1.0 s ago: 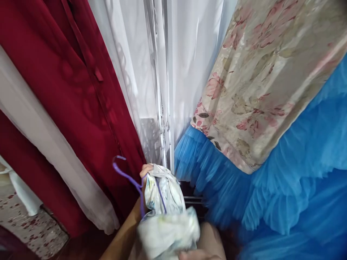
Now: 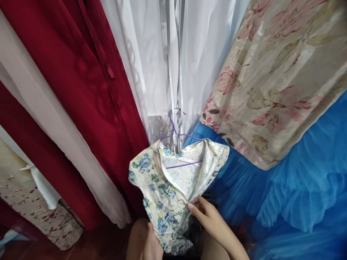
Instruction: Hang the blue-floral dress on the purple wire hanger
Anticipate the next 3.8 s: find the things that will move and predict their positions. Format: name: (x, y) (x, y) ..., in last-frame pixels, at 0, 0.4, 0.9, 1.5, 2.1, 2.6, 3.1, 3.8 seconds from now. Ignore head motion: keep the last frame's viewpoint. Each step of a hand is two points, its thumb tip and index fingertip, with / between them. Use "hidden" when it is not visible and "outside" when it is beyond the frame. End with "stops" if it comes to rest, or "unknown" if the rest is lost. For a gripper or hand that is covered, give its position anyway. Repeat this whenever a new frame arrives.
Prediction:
blue-floral dress: (171, 191) (170, 191) (176, 183) (176, 187) (172, 171) (193, 213) (226, 217) (174, 184)
left hand: (159, 220)/(161, 209) (154, 206)/(150, 202) (186, 208)/(189, 209) (168, 165)/(169, 155) (131, 153)/(130, 157) (196, 180)/(197, 187) unknown
right hand: (190, 205)/(192, 211) (189, 207)/(193, 221) (183, 190)/(184, 197) (180, 153)/(179, 157) (176, 179)/(178, 183) (196, 203)/(195, 194) (241, 197)/(244, 196) (197, 146)/(191, 143)

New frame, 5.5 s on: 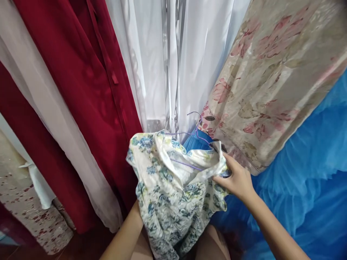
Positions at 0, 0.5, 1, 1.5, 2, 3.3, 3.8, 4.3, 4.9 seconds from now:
blue-floral dress: (175, 199) (170, 192) (170, 188) (178, 191) (178, 180) (173, 169) (188, 202) (205, 228) (195, 233)
purple wire hanger: (192, 143) (177, 145) stops
right hand: (214, 172)/(217, 150) (210, 174)/(211, 154) (176, 197)/(178, 209) (187, 204)/(191, 215) (183, 188)/(186, 200) (173, 175)/(178, 180) (207, 203)/(208, 215) unknown

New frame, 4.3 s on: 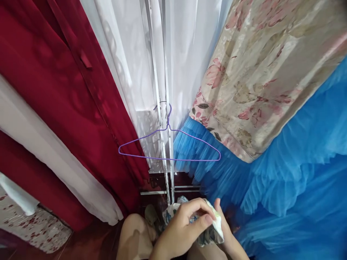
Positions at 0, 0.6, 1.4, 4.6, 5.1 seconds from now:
blue-floral dress: (198, 225) (188, 228) (154, 175) hidden hidden
left hand: (210, 213)/(215, 216) (148, 229)/(138, 226) (112, 150)/(121, 146) unknown

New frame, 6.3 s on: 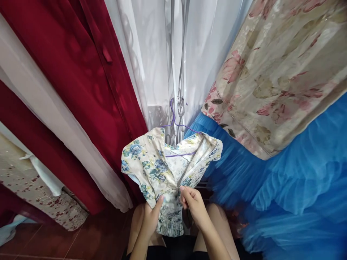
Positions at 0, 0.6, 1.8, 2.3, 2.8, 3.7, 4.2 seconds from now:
blue-floral dress: (168, 179) (172, 180) (180, 172) (173, 158) (186, 170) (204, 195) (181, 173)
left hand: (164, 194)/(160, 186) (169, 195)/(166, 187) (177, 163)/(178, 154) (134, 126)/(138, 131) unknown
right hand: (180, 185)/(184, 201) (185, 192)/(188, 205) (184, 143)/(181, 152) (178, 160)/(178, 169) (199, 172)/(195, 178) (231, 160)/(239, 162) (197, 133)/(194, 129)

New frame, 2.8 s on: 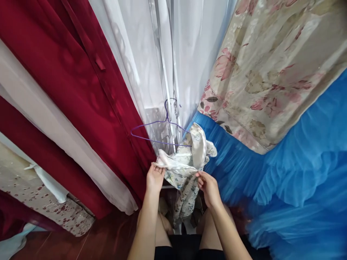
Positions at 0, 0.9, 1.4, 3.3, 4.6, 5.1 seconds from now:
blue-floral dress: (185, 170) (203, 194) (179, 173) (185, 180) (179, 174) (186, 167)
purple wire hanger: (165, 130) (165, 130) (165, 130) (194, 122) (181, 131) (181, 131)
right hand: (198, 171)/(195, 177) (228, 157)/(236, 158) (192, 133)/(190, 129) (242, 135)/(238, 142) (187, 185)/(189, 192) (191, 187)/(195, 196)

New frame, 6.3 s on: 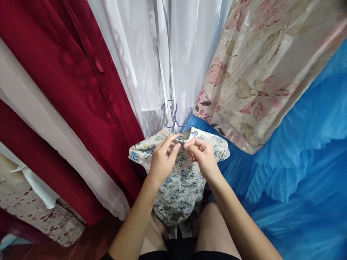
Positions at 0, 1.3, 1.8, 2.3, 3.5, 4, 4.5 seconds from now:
blue-floral dress: (179, 177) (207, 179) (199, 219) (186, 204) (175, 178) (180, 175) hidden
left hand: (178, 148)/(180, 142) (190, 170)/(193, 173) (191, 203)/(193, 207) (149, 189)/(143, 195) (151, 145)/(152, 147) unknown
right hand: (186, 145)/(187, 148) (207, 173)/(197, 172) (211, 201)/(201, 199) (202, 173)/(204, 174) (208, 149)/(207, 137) (216, 137)/(210, 144) unknown

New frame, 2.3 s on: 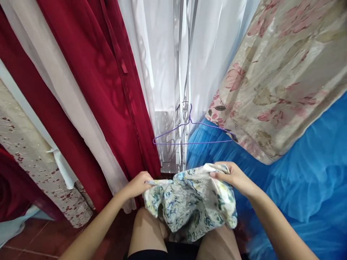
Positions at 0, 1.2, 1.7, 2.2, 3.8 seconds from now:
blue-floral dress: (191, 202) (182, 176) (188, 174) hidden hidden
left hand: (156, 183)/(150, 188) (163, 141)/(163, 144) unknown
right hand: (210, 174)/(212, 175) (218, 152)/(219, 140) (228, 140)/(221, 147) unknown

